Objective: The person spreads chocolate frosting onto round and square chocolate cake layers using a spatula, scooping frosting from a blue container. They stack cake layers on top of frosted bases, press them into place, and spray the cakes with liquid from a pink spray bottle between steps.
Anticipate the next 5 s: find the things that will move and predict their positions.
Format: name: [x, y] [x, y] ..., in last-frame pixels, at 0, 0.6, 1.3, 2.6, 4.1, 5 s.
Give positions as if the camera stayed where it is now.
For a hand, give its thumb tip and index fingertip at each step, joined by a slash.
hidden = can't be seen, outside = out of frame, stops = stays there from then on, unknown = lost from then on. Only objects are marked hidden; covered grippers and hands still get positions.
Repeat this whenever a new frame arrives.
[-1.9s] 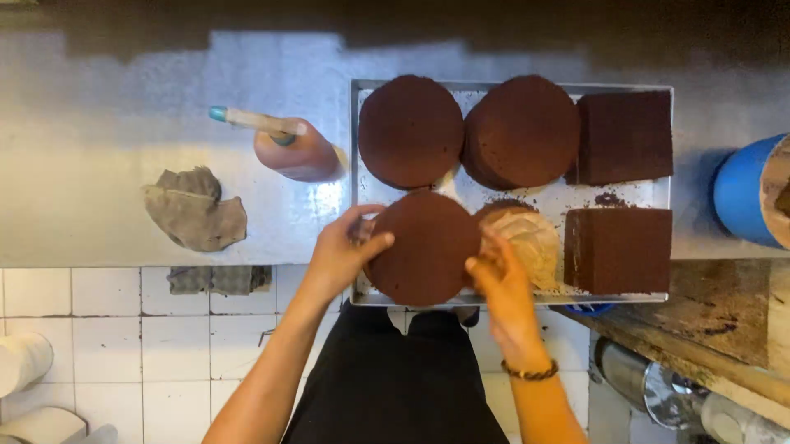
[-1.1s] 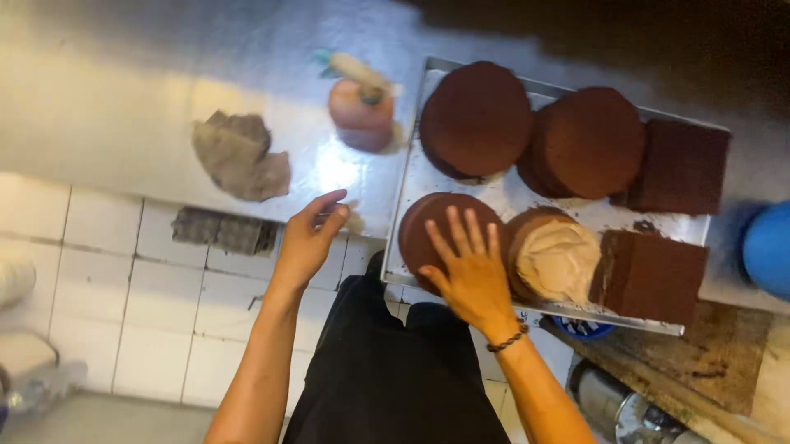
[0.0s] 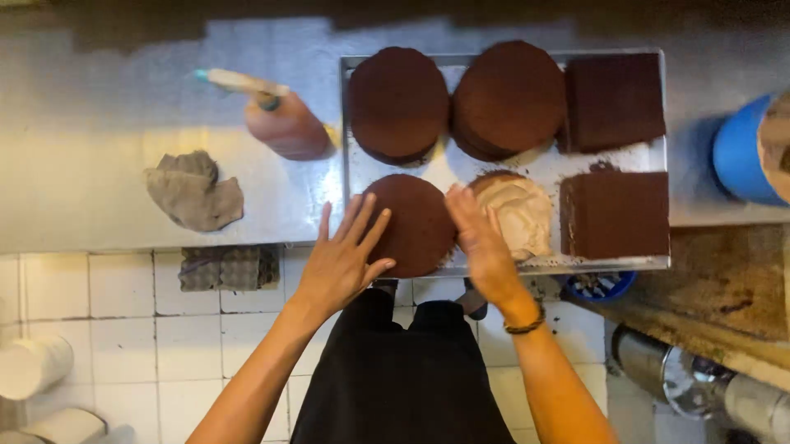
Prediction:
left hand: [395, 263]/[389, 213] [409, 281]/[399, 231] [284, 255]/[295, 208] [276, 198]/[257, 180] [293, 260]/[279, 237] [298, 228]/[292, 194]
right hand: [465, 231]/[446, 196] [448, 254]/[461, 205] [369, 266]/[375, 211] [400, 265]/[410, 227] [460, 192]/[423, 187] [421, 300]/[422, 287]

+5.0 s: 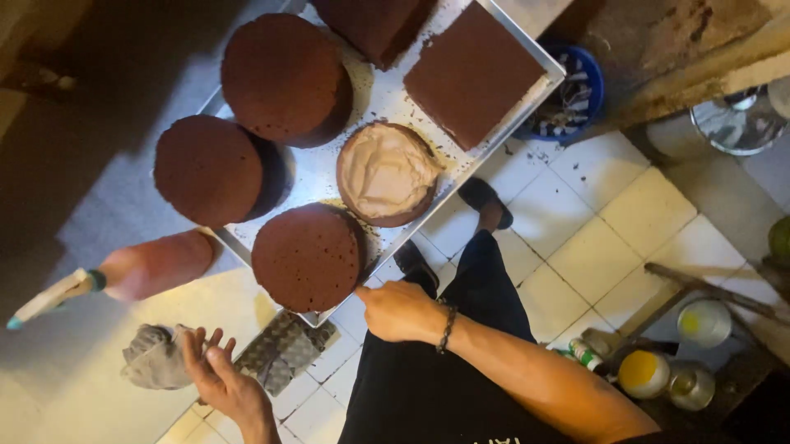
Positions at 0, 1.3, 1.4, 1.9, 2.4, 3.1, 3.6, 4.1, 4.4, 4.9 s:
round chocolate cake layer: [280, 74] [289, 77] [299, 85] [384, 178] [377, 179] stops
left hand: [212, 353]/[186, 332] [257, 86]/[234, 71] [267, 100]/[242, 71] [343, 191]/[328, 153] [262, 204]/[246, 184] [259, 263]/[239, 241] [425, 228]/[390, 186] [422, 210]/[381, 164] [380, 211]/[333, 172] [345, 241]/[292, 214]
right hand: [372, 308]/[371, 294] [317, 57]/[343, 43] [338, 86]/[345, 68] [432, 185]/[430, 182] [374, 252]/[352, 197] [365, 234]/[344, 182] [391, 76]/[371, 78] [444, 120]/[411, 91] [414, 130]/[379, 131] [467, 185]/[447, 170]

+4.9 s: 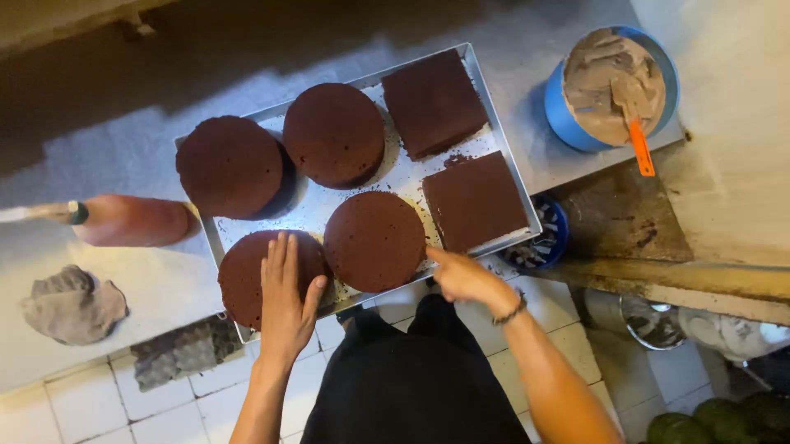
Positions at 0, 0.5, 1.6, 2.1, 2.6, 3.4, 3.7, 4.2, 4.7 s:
gray cloth: [73, 307] [73, 307] [73, 307] [194, 341] [31, 303] [20, 292] stops
left hand: [328, 278]/[296, 235] [317, 276]/[282, 233] [142, 285]/[87, 290] [154, 360]/[166, 344] [29, 320]/outside [398, 303]/[384, 258] [406, 309]/[391, 262] [157, 301]/[104, 290] [137, 266]/[69, 223]
right hand: [442, 274]/[430, 254] [418, 303]/[412, 291] [563, 127]/[559, 132] [198, 327]/[194, 307] [258, 326]/[237, 290] [384, 242]/[376, 208] [435, 174]/[399, 164] [389, 269]/[379, 237] [442, 320]/[470, 276]

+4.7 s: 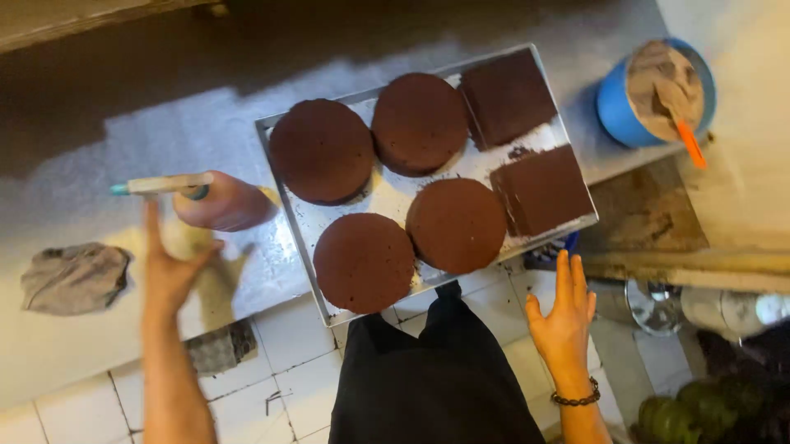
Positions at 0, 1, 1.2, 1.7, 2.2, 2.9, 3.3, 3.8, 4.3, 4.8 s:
pink spray bottle: [221, 201] [434, 428] outside outside outside outside outside outside outside outside
left hand: [221, 251]/[153, 204] outside/[444, 412] outside outside outside outside outside outside outside outside
right hand: [530, 300]/[564, 256] outside/[561, 431] outside outside outside outside outside outside outside outside

